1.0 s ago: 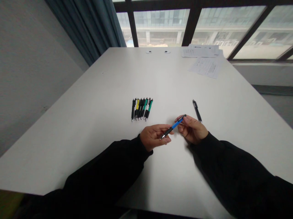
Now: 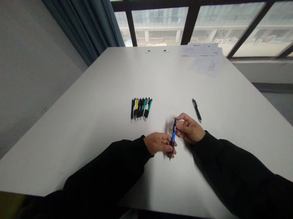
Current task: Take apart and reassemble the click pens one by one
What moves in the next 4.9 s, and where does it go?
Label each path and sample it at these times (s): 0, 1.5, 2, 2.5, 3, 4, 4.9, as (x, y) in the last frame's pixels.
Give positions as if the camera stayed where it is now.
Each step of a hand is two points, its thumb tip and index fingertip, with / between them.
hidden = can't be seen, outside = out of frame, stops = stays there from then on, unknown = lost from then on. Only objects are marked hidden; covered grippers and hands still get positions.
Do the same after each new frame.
blue click pen: (173, 139) (170, 117) (190, 109) (197, 108) (200, 108) stops
green click pen with black grip: (148, 109) (148, 109) (148, 109) (148, 109) (148, 109) (147, 109) (155, 111)
left hand: (175, 150)/(175, 146) (169, 127)/(165, 127) (169, 129)/(165, 130) (170, 130)/(166, 131) (171, 130)/(166, 132) (147, 120)/(146, 117) (149, 120)/(149, 118)
right hand: (177, 126)/(177, 120) (173, 128)/(177, 132) (191, 118)/(195, 122) (199, 117)/(202, 121) (200, 118)/(203, 122) (198, 115)/(206, 109) (185, 122)/(186, 119)

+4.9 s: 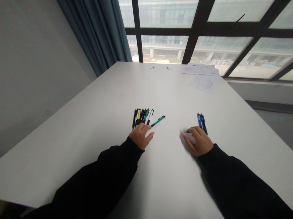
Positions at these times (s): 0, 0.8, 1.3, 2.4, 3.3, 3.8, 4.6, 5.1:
green click pen with black grip: (157, 123) (173, 140) (172, 134) (171, 134) (172, 134) (172, 136) (179, 137) (157, 143)
left hand: (151, 132)/(151, 129) (160, 137)/(160, 141) (156, 132)/(155, 131) (155, 131)/(155, 135) (155, 131)/(155, 136) (155, 132)/(153, 140) (174, 150)/(175, 154) (174, 155)/(172, 152)
right hand: (186, 136)/(186, 133) (184, 137)/(182, 133) (186, 137)/(189, 136) (187, 134)/(189, 140) (187, 132)/(191, 144) (188, 132)/(193, 146) (192, 138)/(183, 151) (173, 150)/(176, 161)

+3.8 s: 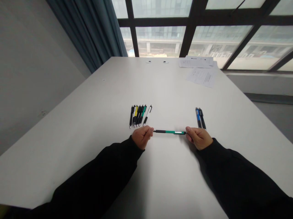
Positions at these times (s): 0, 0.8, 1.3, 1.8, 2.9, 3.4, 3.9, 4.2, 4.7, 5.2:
green click pen with black grip: (169, 132) (177, 133) (154, 140) (151, 157) stops
silver cone pen tip: hidden hidden hidden hidden (169, 148) (170, 149) (171, 149) (172, 149) (172, 148) (175, 140)
left hand: (152, 129)/(150, 137) (172, 147)/(173, 150) (172, 152)/(169, 149) (171, 154)/(162, 156) (170, 153)/(164, 156) (171, 153)/(163, 156) (170, 153)/(163, 156) (170, 153)/(163, 156) (166, 151)/(168, 152) (166, 151)/(169, 152)
right hand: (186, 127)/(191, 142) (190, 133)/(181, 147) (171, 147)/(174, 157) (171, 146)/(175, 162) (172, 148)/(171, 152) (171, 152)/(171, 150) (171, 153)/(172, 150) (172, 153)/(173, 150) (174, 150)/(173, 148) (177, 143)/(176, 143)

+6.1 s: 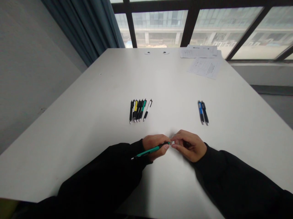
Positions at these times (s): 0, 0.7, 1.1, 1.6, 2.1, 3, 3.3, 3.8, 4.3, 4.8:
green click pen with black grip: (152, 150) (146, 146) (147, 147) (147, 146) (143, 143) (154, 143) (165, 137) (172, 138) stops
small pen spring: (173, 142) (177, 137) (179, 134) (176, 132) stops
thin ink refill: hidden (169, 142) (170, 143) (171, 143) (173, 138) (174, 134) stops
left hand: (167, 146)/(170, 146) (163, 142)/(166, 147) (164, 144)/(167, 148) (165, 143)/(168, 148) (158, 137)/(163, 141) (167, 146)/(175, 156) (169, 144)/(167, 134) (162, 140)/(165, 138) (159, 132)/(157, 134) (159, 131)/(158, 134)
right hand: (175, 146)/(172, 142) (186, 138)/(189, 139) (183, 136)/(181, 135) (178, 144)/(173, 143) (185, 139)/(184, 139) (177, 149)/(171, 142) (187, 138)/(182, 135) (188, 138)/(186, 137) (187, 139)/(186, 135) (188, 138)/(187, 138)

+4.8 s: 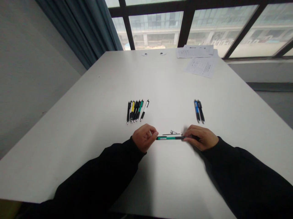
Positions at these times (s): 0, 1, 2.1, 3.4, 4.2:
green click pen with black grip: (169, 138) (156, 150) (161, 154) (166, 151) (166, 151)
thin ink refill: (173, 134) (171, 139) (191, 135) hidden hidden
left hand: (156, 132)/(155, 134) (156, 157)/(162, 155) (162, 159)/(164, 160) (168, 157)/(172, 154) (168, 155)/(170, 153)
right hand: (185, 138)/(185, 138) (179, 142)/(178, 141) (197, 125)/(196, 128) (180, 145)/(176, 135) (181, 140)/(184, 143)

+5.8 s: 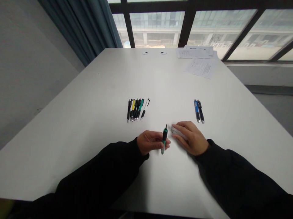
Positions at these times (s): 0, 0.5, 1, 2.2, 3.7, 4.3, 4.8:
green click pen with black grip: (164, 141) (165, 143) (165, 149) (166, 148) (167, 148) (168, 152) (169, 149)
silver cone pen tip: (172, 131) (172, 131) (172, 131) (172, 131) (183, 139) (185, 141) (186, 142)
small pen spring: (175, 131) (175, 130) (187, 136) hidden hidden hidden hidden
thin ink refill: (166, 127) (174, 130) (183, 139) hidden hidden hidden hidden
left hand: (165, 146)/(167, 143) (167, 149)/(169, 146) (167, 154)/(169, 151) (168, 152)/(170, 149) (169, 151)/(171, 152) (170, 156)/(171, 156) (171, 154)/(170, 152)
right hand: (175, 136)/(172, 127) (178, 131)/(175, 131) (189, 128)/(191, 139) (183, 140)/(180, 137) (185, 141)/(182, 140) (182, 143)/(188, 152) (183, 144)/(185, 147)

